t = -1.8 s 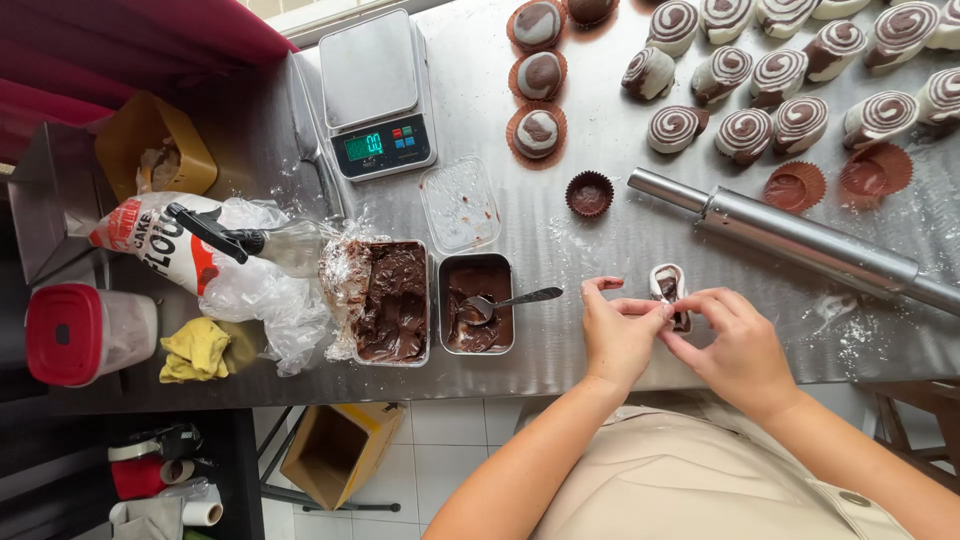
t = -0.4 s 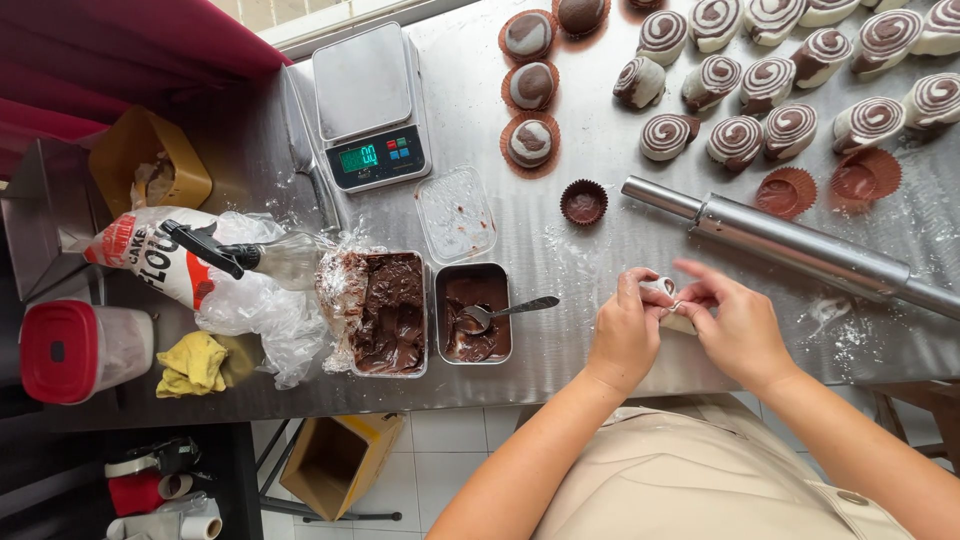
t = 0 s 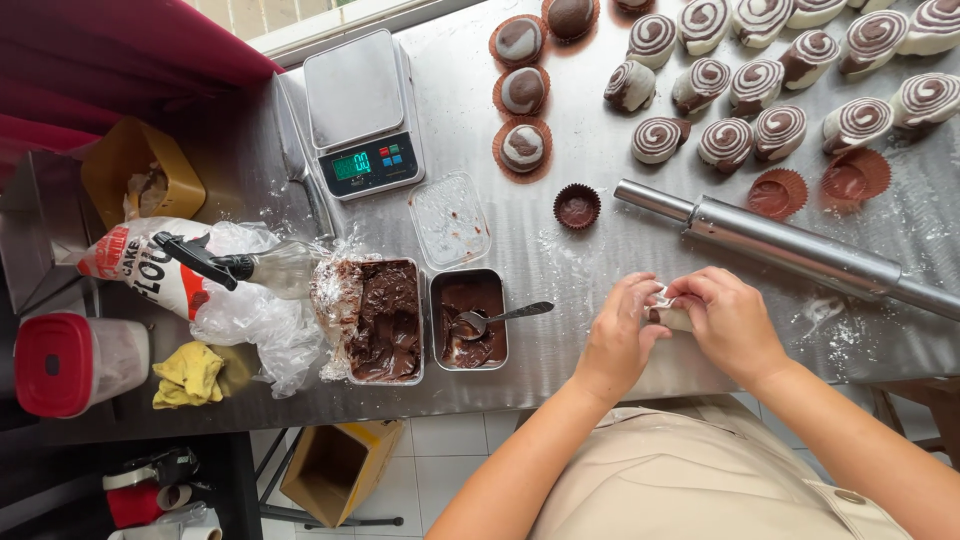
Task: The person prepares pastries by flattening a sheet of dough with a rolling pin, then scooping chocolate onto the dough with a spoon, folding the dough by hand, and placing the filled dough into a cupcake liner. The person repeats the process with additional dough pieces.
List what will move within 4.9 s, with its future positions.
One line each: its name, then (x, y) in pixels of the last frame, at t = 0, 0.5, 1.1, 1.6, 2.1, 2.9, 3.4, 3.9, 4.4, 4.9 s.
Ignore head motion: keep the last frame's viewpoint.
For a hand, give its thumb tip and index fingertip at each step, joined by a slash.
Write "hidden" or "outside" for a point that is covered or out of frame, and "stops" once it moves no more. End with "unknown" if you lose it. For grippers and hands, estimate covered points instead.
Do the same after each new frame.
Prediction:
left hand: (668, 328)/(656, 286) (653, 304)/(655, 290) (653, 312)/(653, 272) (651, 313)/(645, 285) (665, 316)/(658, 270) (660, 315)/(660, 280) (662, 314)/(663, 283) (660, 321)/(671, 277) (664, 316)/(674, 279) (658, 325)/(656, 288)
right hand: (681, 299)/(673, 291) (681, 305)/(672, 286) (675, 311)/(674, 280) (696, 330)/(699, 319) (673, 336)/(674, 306) (694, 320)/(699, 303) (669, 328)/(681, 298) (696, 325)/(682, 307) (684, 325)/(683, 313) (683, 333)/(685, 297)

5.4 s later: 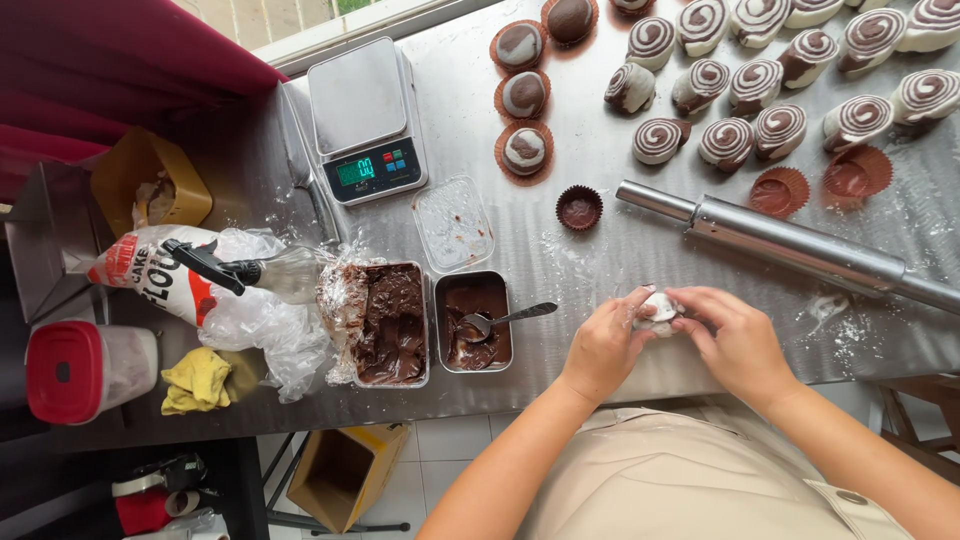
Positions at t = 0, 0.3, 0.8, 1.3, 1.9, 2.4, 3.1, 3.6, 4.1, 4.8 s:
chocolate-filled marbled dough piece: (658, 312) (659, 315) (656, 313) (662, 317) (655, 320) (664, 324) (659, 323) (659, 326) (676, 322) (910, 277)
left hand: (651, 332)/(650, 287) (653, 321)/(648, 295) (655, 320)/(641, 293) (653, 322)/(654, 299) (643, 337)/(641, 287) (654, 334)/(659, 312) (653, 335)/(660, 303) (656, 329)/(653, 299) (696, 338)/(640, 266) (768, 194)/(767, 132)
right hand: (677, 322)/(674, 293) (674, 313)/(670, 304) (668, 333)/(667, 313) (675, 331)/(680, 303) (679, 332)/(666, 318) (683, 322)/(680, 313) (671, 332)/(669, 322) (674, 334)/(671, 326) (730, 311)/(723, 284) outside/(884, 241)

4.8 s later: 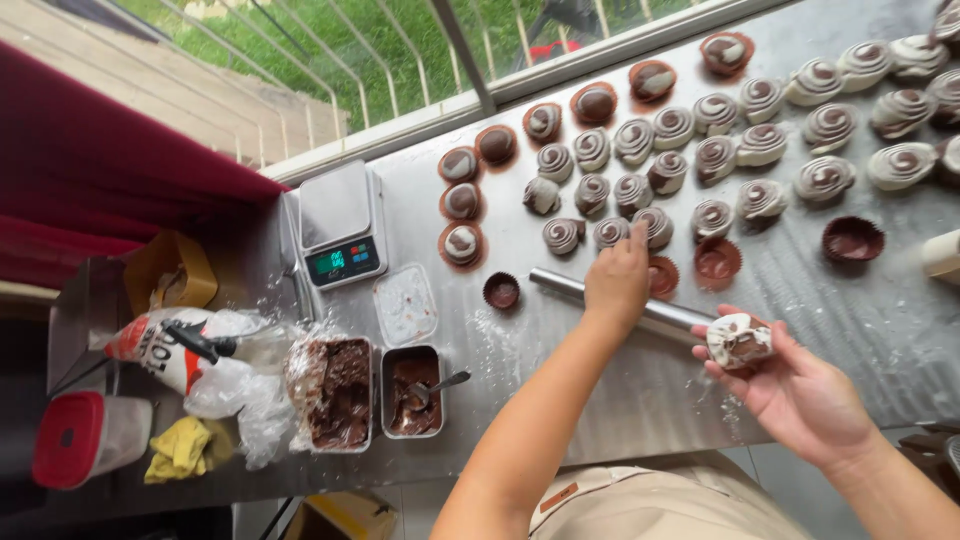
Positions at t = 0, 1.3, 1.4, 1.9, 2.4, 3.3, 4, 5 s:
chocolate-filled marbled dough piece: (738, 341) (587, 370) (585, 371) (591, 373) (599, 367) (579, 405) stops
brown paper cupcake liner: (660, 276) (566, 385) (564, 386) (566, 370) (552, 368) (544, 366) stops
left hand: (651, 271)/(640, 223) (556, 387)/(554, 382) (556, 391)/(556, 389) (571, 389)/(558, 358) (566, 379)/(528, 337) (528, 356)/(595, 352) (521, 350)/(551, 327) (526, 353)/(560, 341)
right hand: (776, 318)/(721, 310) (586, 389)/(578, 346) (582, 392)/(574, 350) (589, 397)/(587, 357) (605, 396)/(612, 345) (612, 416)/(572, 392) (602, 425)/(572, 394) (602, 412)/(569, 396)

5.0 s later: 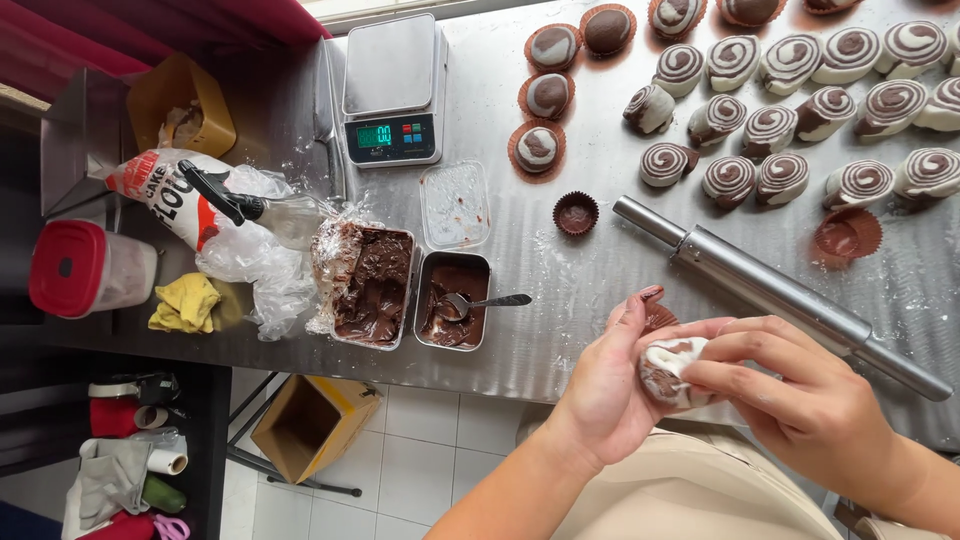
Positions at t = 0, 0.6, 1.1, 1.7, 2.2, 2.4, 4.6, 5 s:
chocolate-filled marbled dough piece: (675, 372) (635, 321) (652, 322) (645, 320) (645, 316) (644, 327) outside outside
brown paper cupcake liner: (657, 316) (655, 316) (656, 313) (642, 322) (639, 317) (638, 328) outside outside
left hand: (623, 297)/(663, 292) (649, 333)/(606, 271) (676, 341)/(636, 274) (628, 328)/(597, 281) (626, 329)/(599, 284) (599, 329)/(574, 291) (639, 297)/(589, 252) (685, 319)/(641, 270)
right hand: (719, 386)/(692, 362) (652, 354)/(655, 317) (664, 353)/(658, 309) (667, 349)/(641, 312) (655, 345)/(643, 304) (633, 368)/(628, 300) unknown

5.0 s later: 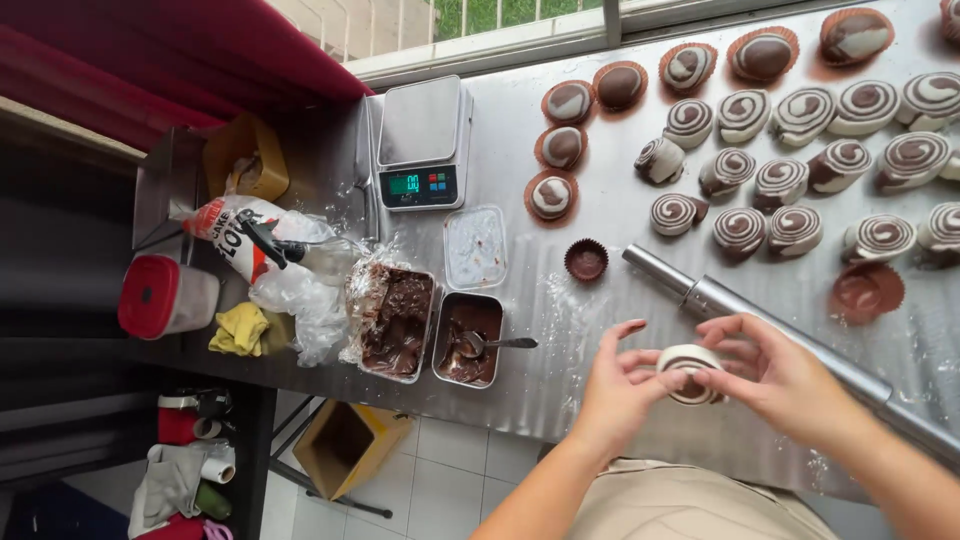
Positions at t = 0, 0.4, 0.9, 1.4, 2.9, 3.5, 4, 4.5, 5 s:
spiral dough piece: (689, 374) (639, 400) (629, 402) (628, 393) (622, 384) (622, 384) (637, 382) (654, 414) (667, 360)
steel rolling pin: (786, 343) (786, 343) (786, 343) (786, 343) (720, 383) (672, 390) (684, 414) (721, 475) (717, 419)
left hand: (682, 379)/(645, 325) (643, 419)/(612, 369) (612, 435)/(608, 399) (642, 445)/(632, 394) (574, 370)/(568, 344) (560, 359)/(545, 324) (630, 395)/(647, 321) (646, 387)/(696, 347) (607, 343)/(596, 307)
right hand: (701, 398)/(696, 349) (682, 399)/(667, 382) (664, 409)/(661, 368) (651, 418)/(639, 373) (778, 427)/(787, 368) (752, 355)/(747, 341) (759, 402)/(747, 381) (820, 456)/(814, 433) (829, 405)/(822, 388)

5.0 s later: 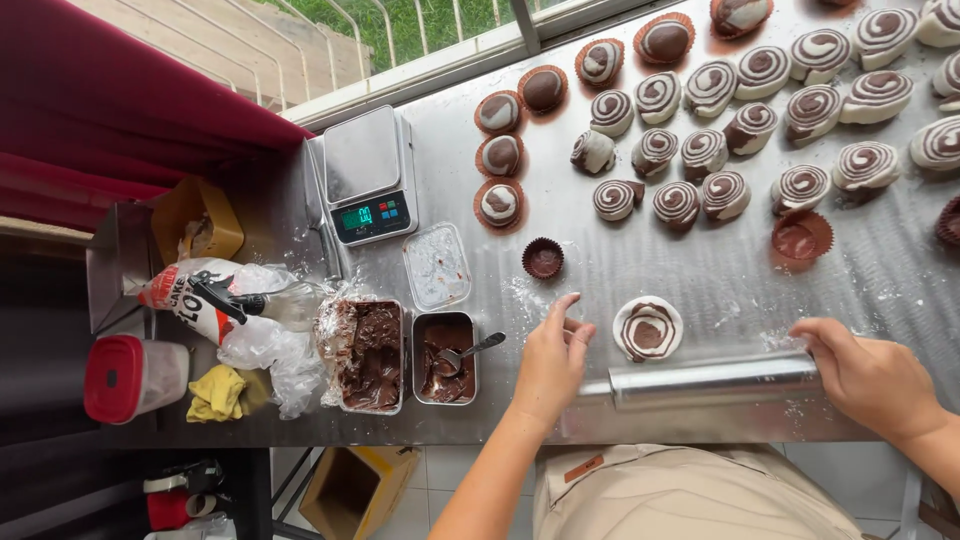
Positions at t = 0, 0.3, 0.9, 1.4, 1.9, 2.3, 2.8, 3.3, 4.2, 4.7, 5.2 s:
spiral dough piece: (648, 330) (648, 330) (648, 330) (664, 347) (644, 361) (626, 353) (626, 353) (649, 372) (693, 359) (663, 336) (663, 336)
steel rolling pin: (713, 381) (673, 323) (685, 362) (696, 384) (761, 422) (695, 397) (670, 365) (684, 393) (789, 442) (702, 372) (691, 369)
left hand: (591, 328)/(573, 296) (570, 293)/(556, 265) (592, 348)/(565, 306) (668, 343)/(668, 289) (621, 348)/(605, 320) (572, 360)/(555, 327) (565, 337)/(553, 302) (647, 373)/(643, 309) (677, 350)/(673, 301) (585, 335)/(576, 314) (565, 343)/(566, 309)
right hand: (809, 342)/(799, 328) (757, 272)/(747, 261) (775, 339)/(769, 325) (788, 360)/(773, 347) (871, 377)/(854, 361) (790, 364)/(779, 350) (765, 334)/(754, 319) (768, 368)/(756, 356) (910, 387)/(896, 374) (803, 339)/(799, 326) (791, 346)/(790, 333)

